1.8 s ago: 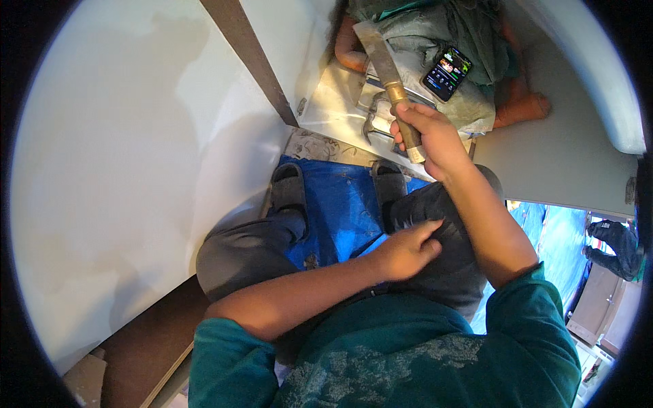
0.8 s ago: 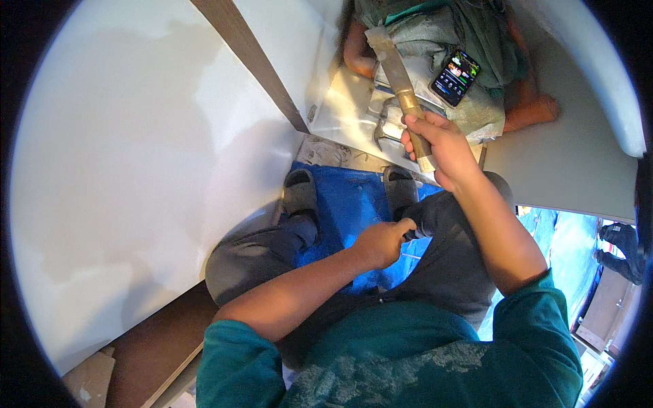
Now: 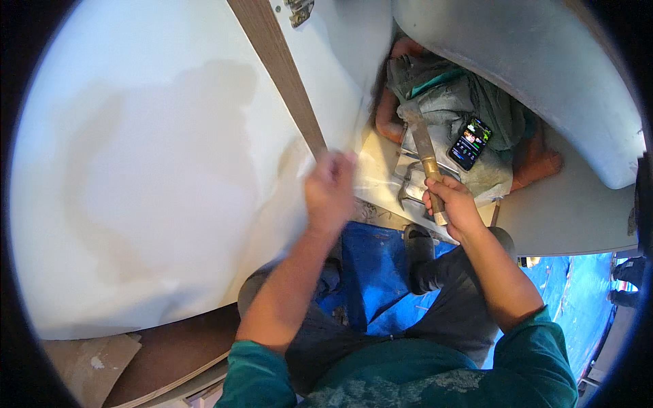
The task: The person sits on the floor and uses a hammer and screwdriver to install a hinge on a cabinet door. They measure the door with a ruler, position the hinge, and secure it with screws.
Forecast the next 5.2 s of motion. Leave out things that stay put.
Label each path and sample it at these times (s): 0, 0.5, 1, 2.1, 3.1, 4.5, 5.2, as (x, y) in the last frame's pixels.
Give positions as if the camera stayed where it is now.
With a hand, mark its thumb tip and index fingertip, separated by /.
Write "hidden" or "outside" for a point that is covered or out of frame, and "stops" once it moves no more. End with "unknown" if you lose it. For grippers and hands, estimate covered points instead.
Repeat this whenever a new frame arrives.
wooden-handled chisel knife: (428, 160) (431, 159) (439, 168) (464, 210) (517, 175) stops
left hand: (349, 157)/(346, 168) (305, 80)/(294, 105) (339, 154)/(320, 172) (368, 223)/(371, 217) (373, 236)/(364, 226) (376, 230)/(363, 223) (371, 204)/(368, 205)
right hand: (429, 180)/(427, 184) (427, 184)/(426, 188) (418, 188)/(420, 192) (474, 229)/(475, 226) (499, 150)/(506, 148) unknown

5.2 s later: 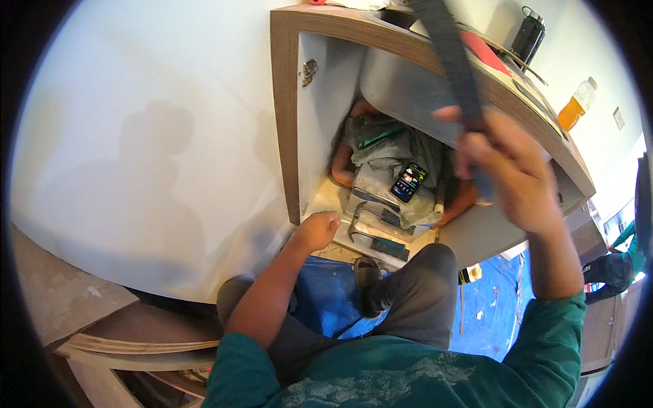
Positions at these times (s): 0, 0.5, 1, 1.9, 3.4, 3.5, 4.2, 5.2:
steel ruler: (461, 82) (333, 105) (282, 166) (330, 179) (333, 86) (333, 86) (342, 138) (323, 52)
left hand: (338, 222)/(335, 225) (331, 204)/(320, 212) (320, 186)/(315, 173) (299, 177)/(303, 194) (326, 198)/(318, 193) (325, 198)/(318, 193) (323, 196)/(316, 191) (319, 190)/(316, 193)
right hand: (478, 136)/(450, 113) (333, 118)/(324, 106) (309, 165)/(279, 150) (329, 188)/(321, 186) (316, 78)/(321, 39) (314, 77)/(322, 37) (312, 75)/(314, 47) (317, 51)/(311, 45)

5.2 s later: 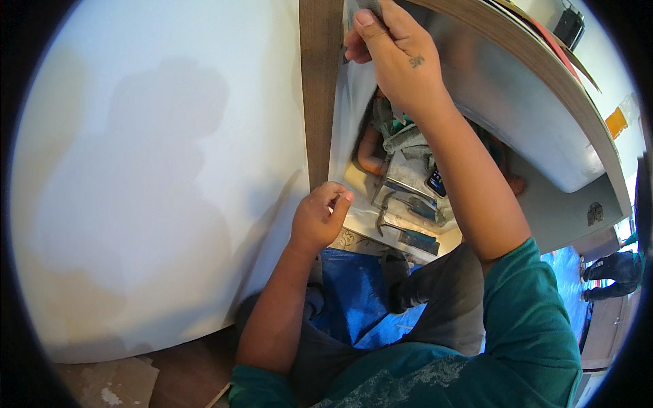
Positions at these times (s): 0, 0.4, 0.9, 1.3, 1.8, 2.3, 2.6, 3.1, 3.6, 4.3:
steel ruler: (367, 20) (380, 138) (372, 216) (378, 225) (377, 216) (336, 191) (295, 195) (302, 132) (255, 27) outside
left hand: (350, 195)/(344, 196) (336, 185)/(332, 199) (339, 192)/(340, 207) (360, 224)/(351, 227) (379, 238)/(365, 229) (355, 204)/(363, 205) (322, 185)/(325, 166) (283, 142)/(296, 151) (294, 7)/(309, 36) outside/(329, 10)
right hand: (360, 17)/(347, 9) (376, 111)/(347, 119) (377, 177)/(360, 186) (397, 176)/(383, 180) (392, 178)/(374, 182) (374, 199)/(373, 210) (368, 218)/(369, 226) (355, 92)/(350, 109) (362, 6)/(351, 20) (357, 3)/(344, 15)

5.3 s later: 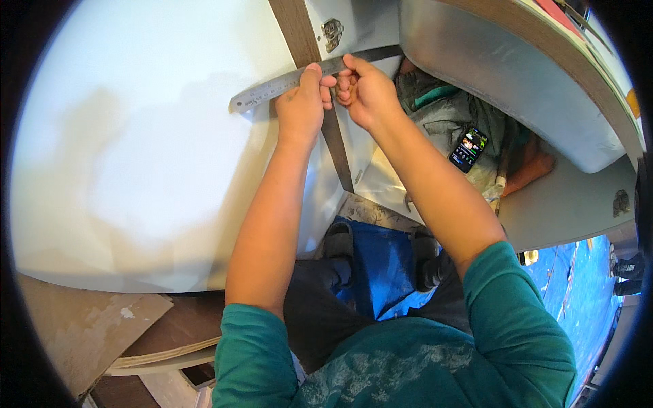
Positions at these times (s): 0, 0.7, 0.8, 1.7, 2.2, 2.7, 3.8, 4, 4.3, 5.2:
steel ruler: (321, 69) (284, 8) (294, 12) (346, 138) (329, 81) (355, 153) (365, 194) (368, 189) (369, 189) (375, 184)
left hand: (312, 63)/(330, 81) outside/(304, 12) (293, 6)/(308, 24) (339, 134)/(351, 149) (324, 82)/(336, 95) (348, 155)/(356, 164) (350, 203)/(356, 204) (354, 199)/(359, 201) (360, 197)/(364, 198) (350, 199)/(354, 199)
right hand: (347, 53)/(345, 68) outside/(316, 10) (322, 5)/(314, 21) (358, 128)/(354, 142) (345, 75)/(344, 86) (361, 145)/(364, 153) (366, 189)/(364, 197) (368, 186)/(367, 192) (369, 186)/(370, 190) (363, 190)/(363, 194)

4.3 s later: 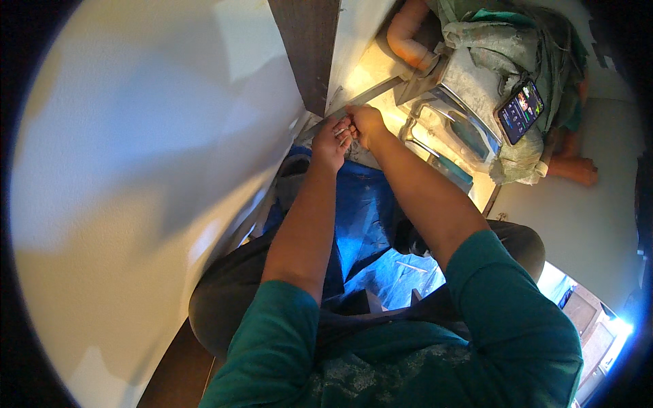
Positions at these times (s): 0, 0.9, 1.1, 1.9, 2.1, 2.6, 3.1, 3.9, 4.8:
steel ruler: (347, 109) (356, 104) (355, 103) (362, 83) (366, 76) (355, 105) (349, 109) (349, 109) (356, 88)
left hand: (331, 120)/(338, 121) (315, 121)/(321, 120) (313, 122)/(317, 119) (308, 116)/(318, 113) (309, 109)/(319, 107) (314, 129)/(322, 128) (307, 127)/(313, 126) (307, 127)/(314, 127) (301, 110)/(307, 109)
right hand: (347, 105)/(348, 112) (338, 111)/(336, 116) (336, 110)/(334, 115) (336, 98)/(336, 105) (342, 88)/(341, 96) (337, 114)/(338, 121) (330, 116)/(327, 121) (329, 118)/(327, 124) (338, 94)/(336, 104)

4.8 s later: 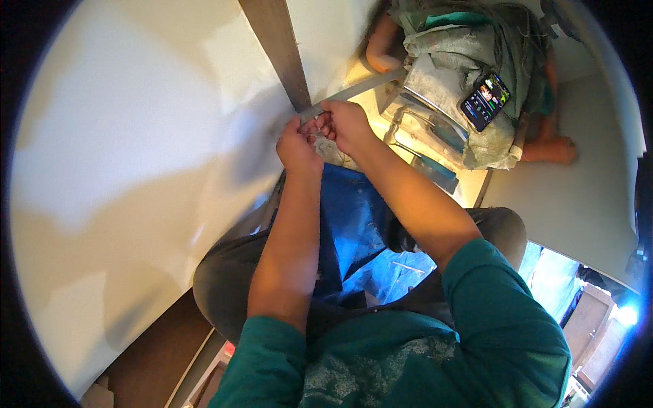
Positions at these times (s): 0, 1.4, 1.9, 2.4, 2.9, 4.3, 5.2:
steel ruler: (337, 99) (341, 90) (341, 68) (336, 95) (342, 64) (342, 45) outside
left hand: (293, 121)/(299, 119) (294, 111)/(301, 111) (283, 89)/(294, 87) (292, 111)/(301, 112) (280, 83)/(292, 82) (276, 54)/(290, 60) outside
right hand: (322, 105)/(321, 113) (333, 88)/(331, 96) (340, 59)/(336, 71) (329, 95)/(326, 105) (333, 62)/(327, 73) (329, 41)/(321, 54) outside

